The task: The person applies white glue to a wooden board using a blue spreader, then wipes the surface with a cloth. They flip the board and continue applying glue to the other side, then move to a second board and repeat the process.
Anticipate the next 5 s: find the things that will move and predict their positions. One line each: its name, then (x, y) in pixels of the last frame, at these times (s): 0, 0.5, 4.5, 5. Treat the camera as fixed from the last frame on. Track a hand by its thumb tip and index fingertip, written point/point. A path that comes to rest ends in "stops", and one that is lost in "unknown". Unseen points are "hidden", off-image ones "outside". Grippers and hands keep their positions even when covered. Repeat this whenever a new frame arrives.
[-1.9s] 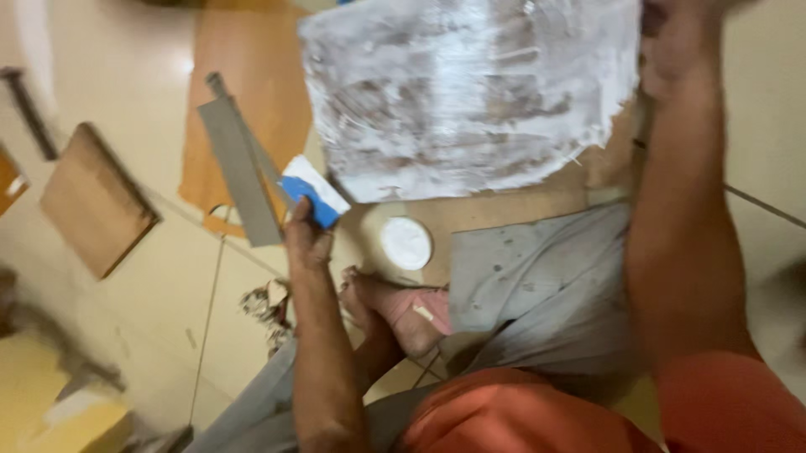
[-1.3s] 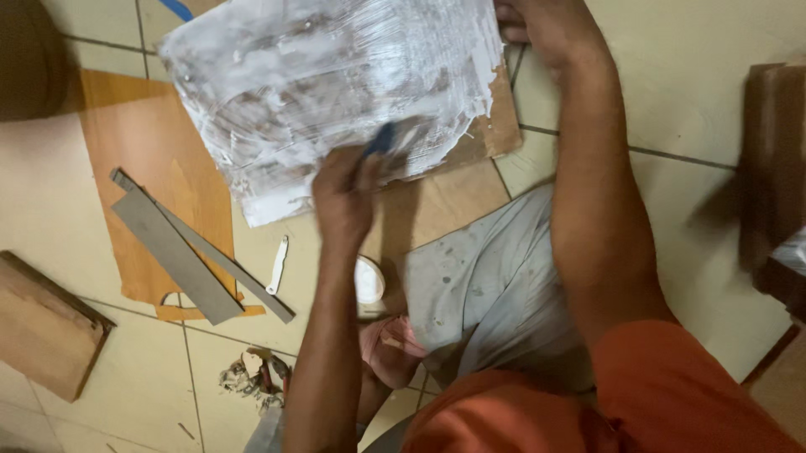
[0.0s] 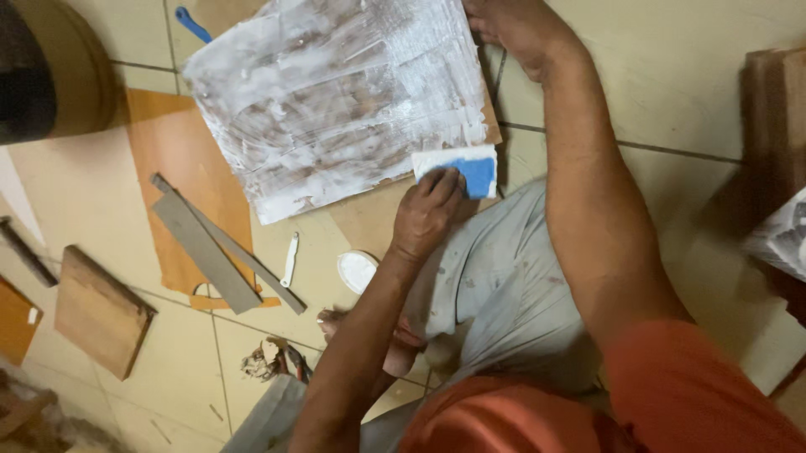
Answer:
blue plastic glue spreader: (461, 172) (438, 139) outside outside
left hand: (455, 197)/(461, 174) (444, 156)/(434, 160) outside outside
right hand: outside/(448, 7) (454, 1)/(441, 17) outside outside

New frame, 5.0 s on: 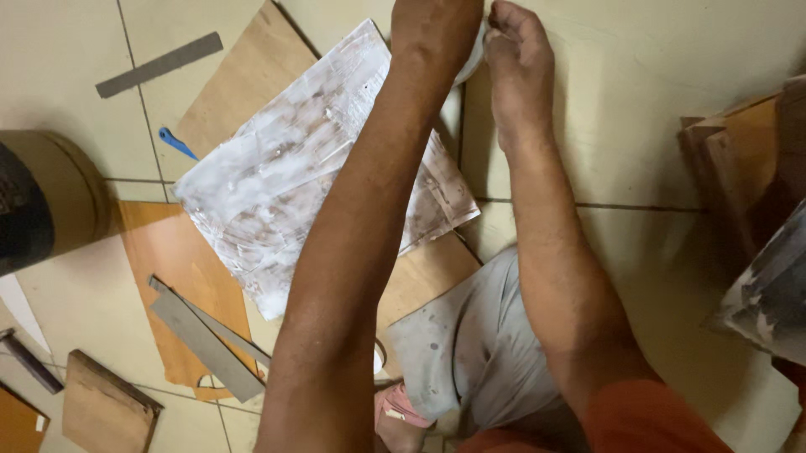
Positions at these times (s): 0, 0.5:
left hand: (460, 7)/(463, 8) (393, 19)/(390, 7)

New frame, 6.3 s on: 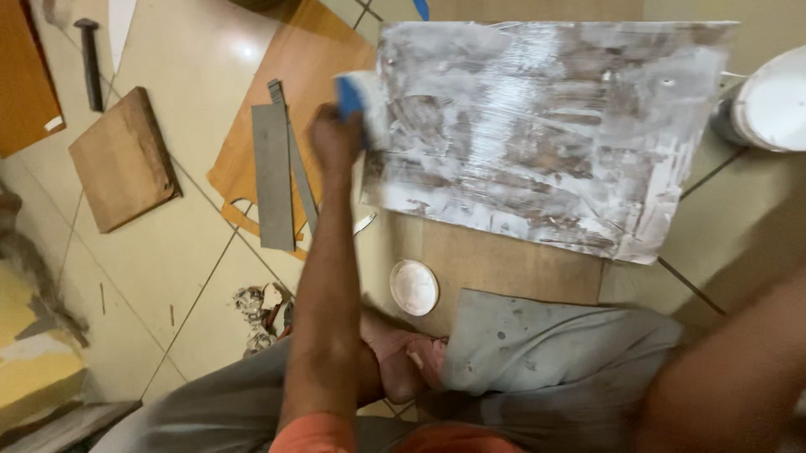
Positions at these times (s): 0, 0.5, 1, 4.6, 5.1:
blue plastic glue spreader: (358, 106) (491, 106) (744, 71) hidden outside
glossy wood-grain laminate sheet: hidden outside outside (665, 125) (586, 118)
left hand: (356, 106)/(348, 113) (464, 129)/(457, 125) (722, 60)/(707, 57) unknown

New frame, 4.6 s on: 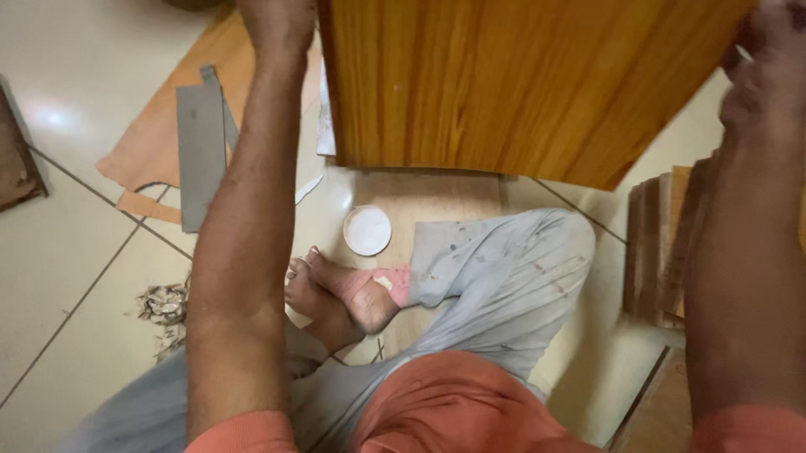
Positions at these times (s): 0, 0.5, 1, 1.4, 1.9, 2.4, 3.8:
glossy wood-grain laminate sheet: (516, 78) (468, 99) (435, 114) (434, 114) (432, 114) (442, 130) (441, 126)

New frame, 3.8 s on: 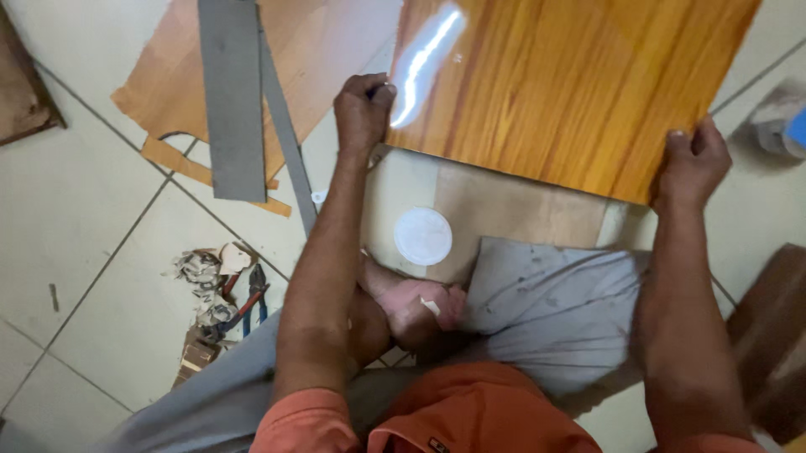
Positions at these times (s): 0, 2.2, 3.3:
glossy wood-grain laminate sheet: (554, 86) (553, 82) (537, 62)
left hand: (389, 89)/(383, 79) outside (552, 83)/(551, 38)
right hand: (674, 129)/(689, 104) (590, 133)/(639, 102) (612, 68)/(676, 16)

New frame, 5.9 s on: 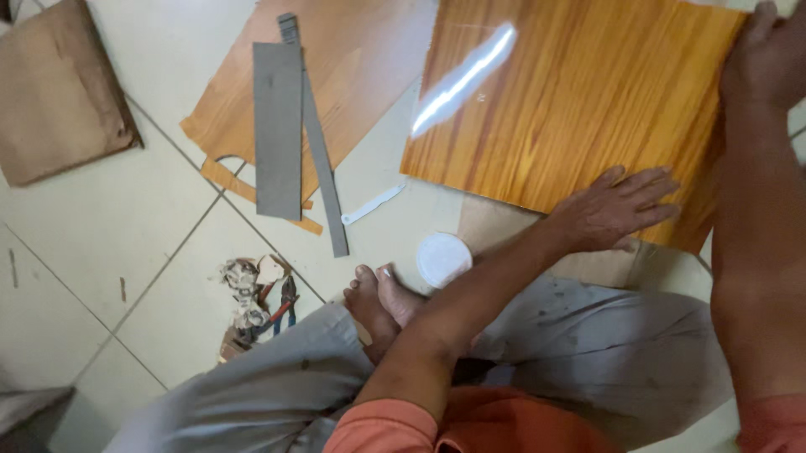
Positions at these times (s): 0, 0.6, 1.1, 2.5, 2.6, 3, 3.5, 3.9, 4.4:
glossy wood-grain laminate sheet: (573, 107) (585, 101) (593, 116) stops
left hand: (631, 252)/(672, 211) (441, 107)/(423, 71) (489, 114)/(472, 76) (572, 82)/(565, 33) (528, 31)/outside (615, 145)/(608, 101) (592, 144)/(582, 101) (470, 127)/(458, 86) (403, 110)/(390, 77)
right hand: outside (741, 150)/(750, 143) (708, 140)/(779, 113) (666, 141)/(719, 109) (667, 142)/(720, 109) (667, 132)/(711, 99) (596, 133)/(639, 104) (590, 135)/(636, 106) (580, 136)/(621, 103)

